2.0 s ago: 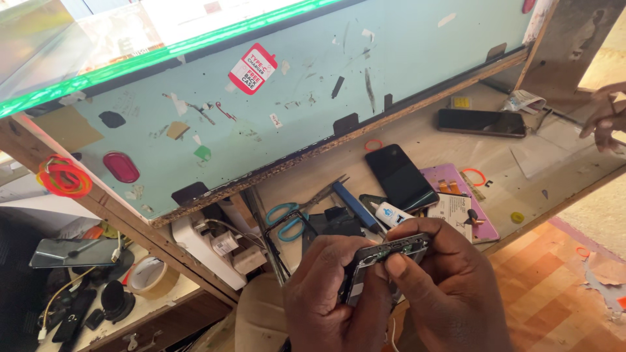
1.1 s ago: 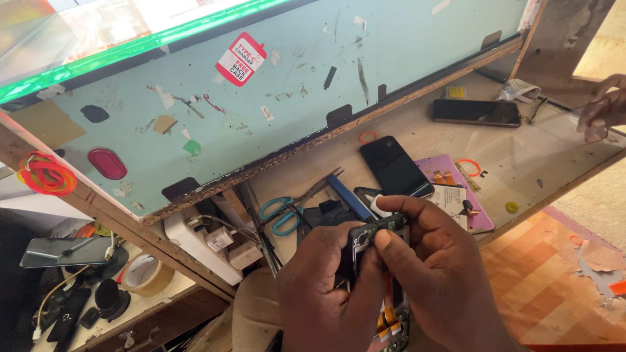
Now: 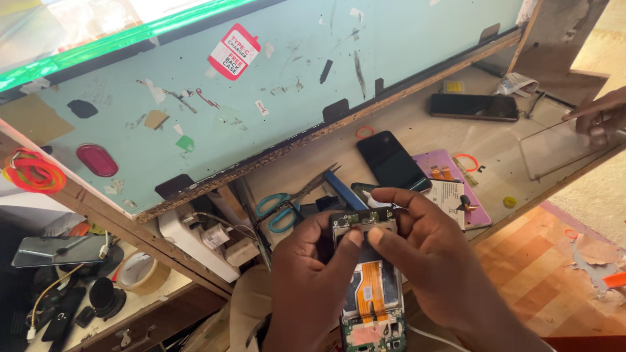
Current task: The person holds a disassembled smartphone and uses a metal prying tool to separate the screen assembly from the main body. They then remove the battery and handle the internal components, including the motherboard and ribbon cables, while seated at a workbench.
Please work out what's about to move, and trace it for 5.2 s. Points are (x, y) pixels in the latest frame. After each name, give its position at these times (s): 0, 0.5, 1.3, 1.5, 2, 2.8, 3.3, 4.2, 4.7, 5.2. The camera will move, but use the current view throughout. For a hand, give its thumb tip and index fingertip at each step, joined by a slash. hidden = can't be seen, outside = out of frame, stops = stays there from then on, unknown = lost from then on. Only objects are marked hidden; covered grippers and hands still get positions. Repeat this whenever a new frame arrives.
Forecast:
opened smartphone with exposed circuit board: (370, 281) (372, 281) (385, 284) (384, 284) (383, 277) (380, 280) (373, 277) (362, 216) (330, 239) (348, 281)
left hand: (355, 235)/(357, 227) (368, 244)/(361, 229) (370, 258)/(366, 239) (375, 266)/(366, 242) (377, 268)/(368, 241) (371, 245)/(363, 222) (364, 236)/(361, 220) (289, 227)/(307, 205) (310, 233)/(300, 203) (341, 261)/(340, 231)
right hand: (377, 231)/(372, 197) (377, 234)/(370, 209) (389, 264)/(393, 207) (394, 272)/(398, 209) (393, 266)/(393, 212) (379, 234)/(374, 204) (380, 221)/(370, 198) (394, 211)/(401, 191) (371, 277)/(362, 248) (358, 260)/(362, 232)

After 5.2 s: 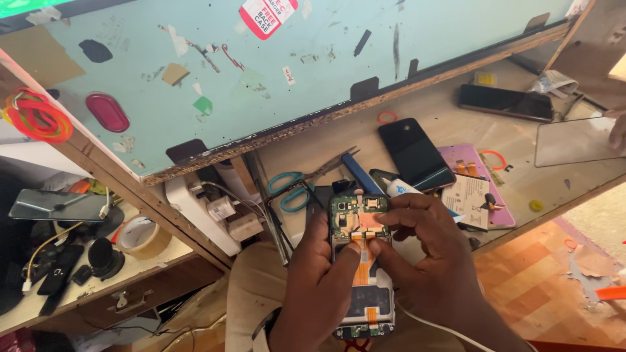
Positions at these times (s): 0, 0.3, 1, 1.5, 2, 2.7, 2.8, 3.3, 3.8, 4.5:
opened smartphone with exposed circuit board: (363, 266) (360, 266) (366, 272) (364, 272) (366, 272) (369, 264) (372, 264) (373, 273) stops
left hand: (357, 244)/(358, 213) (359, 248)/(356, 215) (367, 249)/(368, 227) (361, 254)/(367, 223) (364, 254)/(367, 228) (368, 252)/(370, 217) (367, 255)/(373, 221) (369, 252)/(372, 218) (370, 246)/(377, 216) (370, 260)/(368, 213)
right hand: (375, 244)/(383, 216) (371, 249)/(383, 220) (365, 251)/(362, 225) (399, 226)/(406, 193) (416, 212)/(414, 200) (381, 252)/(381, 239) (382, 254)/(383, 240) (376, 254)/(377, 232) (381, 249)/(378, 230) (379, 261)/(380, 242)

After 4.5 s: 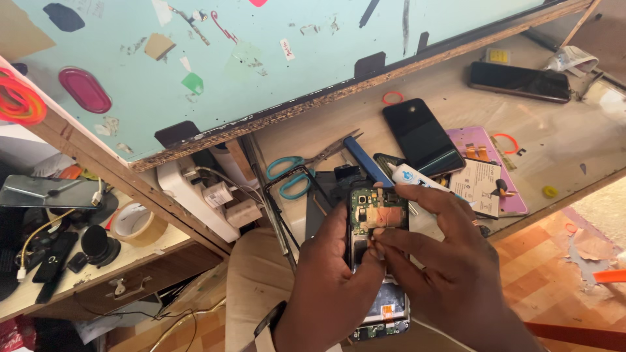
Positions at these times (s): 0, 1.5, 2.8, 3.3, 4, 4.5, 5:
left hand: (374, 251)/(372, 201) (370, 252)/(374, 211) (374, 242)/(376, 210) (376, 237)/(378, 210) (386, 245)/(381, 209) (383, 246)/(378, 213) (379, 247)/(375, 214)
right hand: (384, 252)/(385, 232) (386, 265)/(370, 231) (393, 244)/(400, 221) (390, 243)/(398, 227) (395, 241)/(403, 231) (395, 254)/(395, 232) (397, 255)/(395, 233)

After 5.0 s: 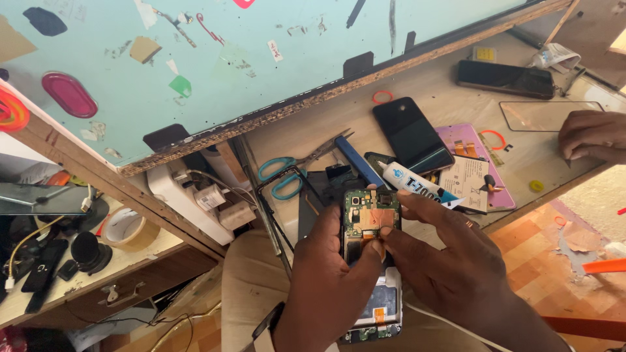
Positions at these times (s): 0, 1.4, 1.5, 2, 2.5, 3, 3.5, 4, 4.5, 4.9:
opened smartphone with exposed circuit board: (372, 266) (369, 268) (371, 268) (377, 265) (374, 262) (374, 262) (367, 261) (367, 253) (269, 219) (322, 238)
left hand: (374, 244)/(369, 212) (376, 245)/(371, 216) (377, 244)/(372, 216) (388, 250)/(383, 216) (383, 251)/(377, 210) (383, 250)/(373, 208) (365, 241)/(365, 201) (360, 240)/(364, 206) (252, 217)/(245, 190) (253, 227)/(298, 212)
right hand: (392, 252)/(389, 230) (387, 259)/(383, 232) (388, 259)/(386, 231) (398, 233)/(391, 205) (392, 242)/(386, 222) (388, 235)/(384, 219) (390, 241)/(381, 198) (377, 236)/(362, 218) (456, 179)/(459, 150) (471, 182)/(515, 183)

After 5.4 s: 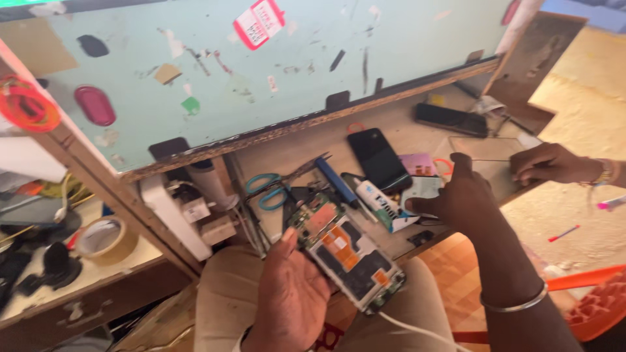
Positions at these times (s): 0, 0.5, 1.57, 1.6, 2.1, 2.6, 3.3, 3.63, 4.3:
white-labelled phone battery: (421, 195) (443, 180) (348, 267) (348, 267) (350, 271) (352, 274) (347, 272) (350, 273) (347, 262)
left hand: (284, 234)/(327, 213) (288, 235)/(317, 212) (324, 253)/(326, 220) (331, 257)/(326, 221) (334, 265)/(327, 224) (338, 262)/(327, 225) (334, 260)/(326, 223) (340, 264)/(331, 226) (330, 255)/(321, 221)
right hand: (410, 207)/(459, 159) (458, 182)/(464, 160) (373, 255)/(378, 244) (371, 256)/(380, 246) (362, 253)/(379, 241) (368, 252)/(381, 249) (367, 250)/(376, 244) (366, 252)/(377, 248) (378, 262)/(366, 248)

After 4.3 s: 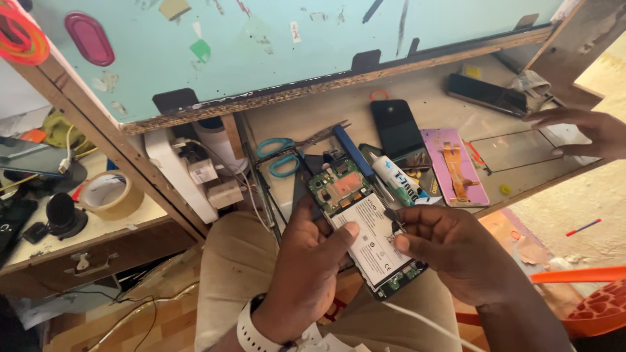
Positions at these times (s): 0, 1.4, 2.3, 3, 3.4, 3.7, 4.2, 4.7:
opened smartphone with exposed circuit board: (367, 229) (369, 239) (373, 243) (362, 226) (365, 220) (365, 210) stops
white-labelled phone battery: (372, 239) (369, 255) (372, 260) (365, 240) (367, 235) (368, 223) stops
left hand: (350, 228)/(343, 190) (383, 256)/(365, 223) (385, 259)/(374, 222) (359, 235)/(360, 204) (360, 234)/(355, 205) (360, 239)/(357, 215) stops
right hand: (399, 241)/(387, 224) (393, 243)/(395, 244) (395, 217)/(387, 218) (387, 236)/(374, 214) (386, 227)/(375, 205) (382, 223)/(373, 194) (386, 219)/(372, 201) (386, 215)/(371, 211)

